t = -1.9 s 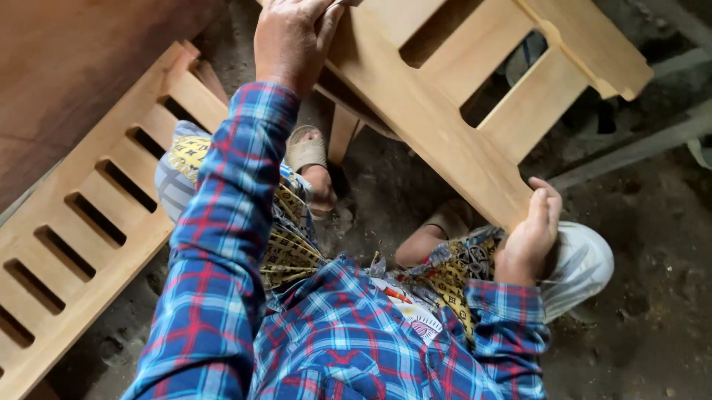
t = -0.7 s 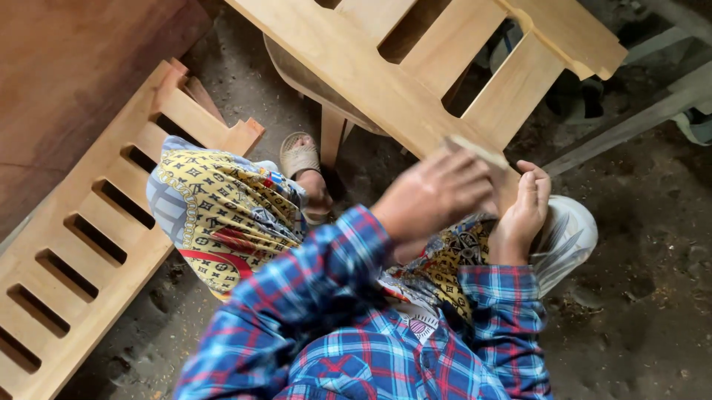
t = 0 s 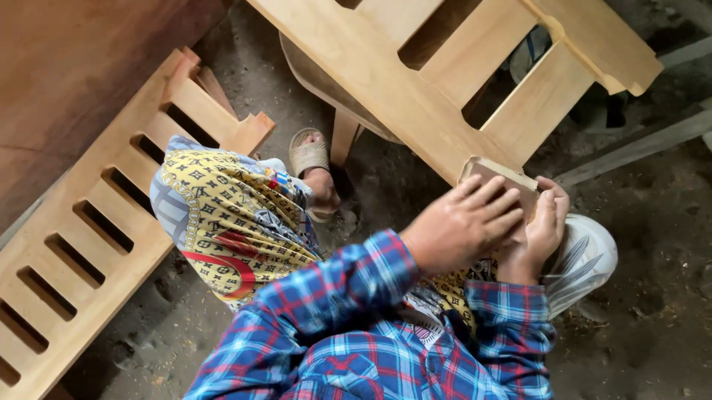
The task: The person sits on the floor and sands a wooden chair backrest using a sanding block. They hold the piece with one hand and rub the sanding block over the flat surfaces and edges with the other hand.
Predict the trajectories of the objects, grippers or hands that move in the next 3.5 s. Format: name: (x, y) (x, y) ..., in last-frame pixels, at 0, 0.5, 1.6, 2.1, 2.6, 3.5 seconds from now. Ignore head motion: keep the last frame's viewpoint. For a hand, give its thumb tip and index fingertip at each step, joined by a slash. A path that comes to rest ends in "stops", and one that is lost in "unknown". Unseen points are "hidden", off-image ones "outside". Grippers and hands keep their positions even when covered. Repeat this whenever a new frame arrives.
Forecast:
short slatted wooden chair backrest: (438, 31) (437, 40) (436, 32) (434, 33) (416, 34) (403, 39)
sanding block: (497, 186) (315, 27) (488, 171) (422, 101) (443, 166) (508, 162)
left hand: (507, 226)/(520, 205) (357, 45)/(361, 41) (473, 204)/(513, 195) (422, 141)/(452, 132) (437, 173)/(458, 154) outside/(258, 8)
right hand: (549, 192)/(540, 182) (552, 197)/(542, 184) (552, 194)/(542, 182) (545, 200)/(540, 187) (450, 186)/(464, 148) (501, 186)/(528, 145)

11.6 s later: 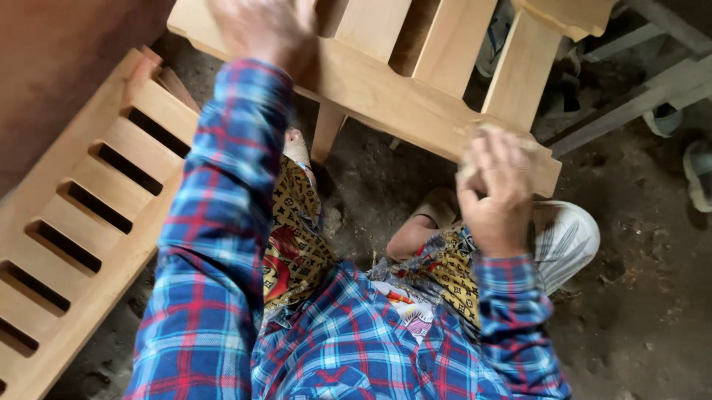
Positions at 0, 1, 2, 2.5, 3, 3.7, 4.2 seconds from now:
sanding block: (498, 144) (324, 61) (427, 120) (219, 18) (357, 82) (380, 95) (471, 124)
right hand: (462, 174)/(479, 142) (475, 170)/(516, 126) (461, 177)/(495, 125) (457, 177)/(498, 125) (459, 177)/(502, 124) (466, 180)/(505, 128) (466, 168)/(510, 124)

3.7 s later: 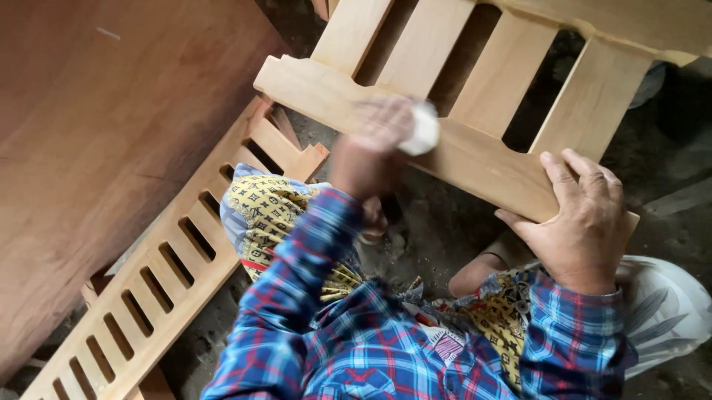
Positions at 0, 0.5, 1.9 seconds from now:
sanding block: (412, 127) (513, 154) (485, 172)
left hand: (399, 147)/(412, 120) (511, 180)/(532, 152) (453, 185)/(477, 154)
right hand: (500, 213)/(543, 160) (496, 201)/(548, 156) (512, 193)/(541, 152)

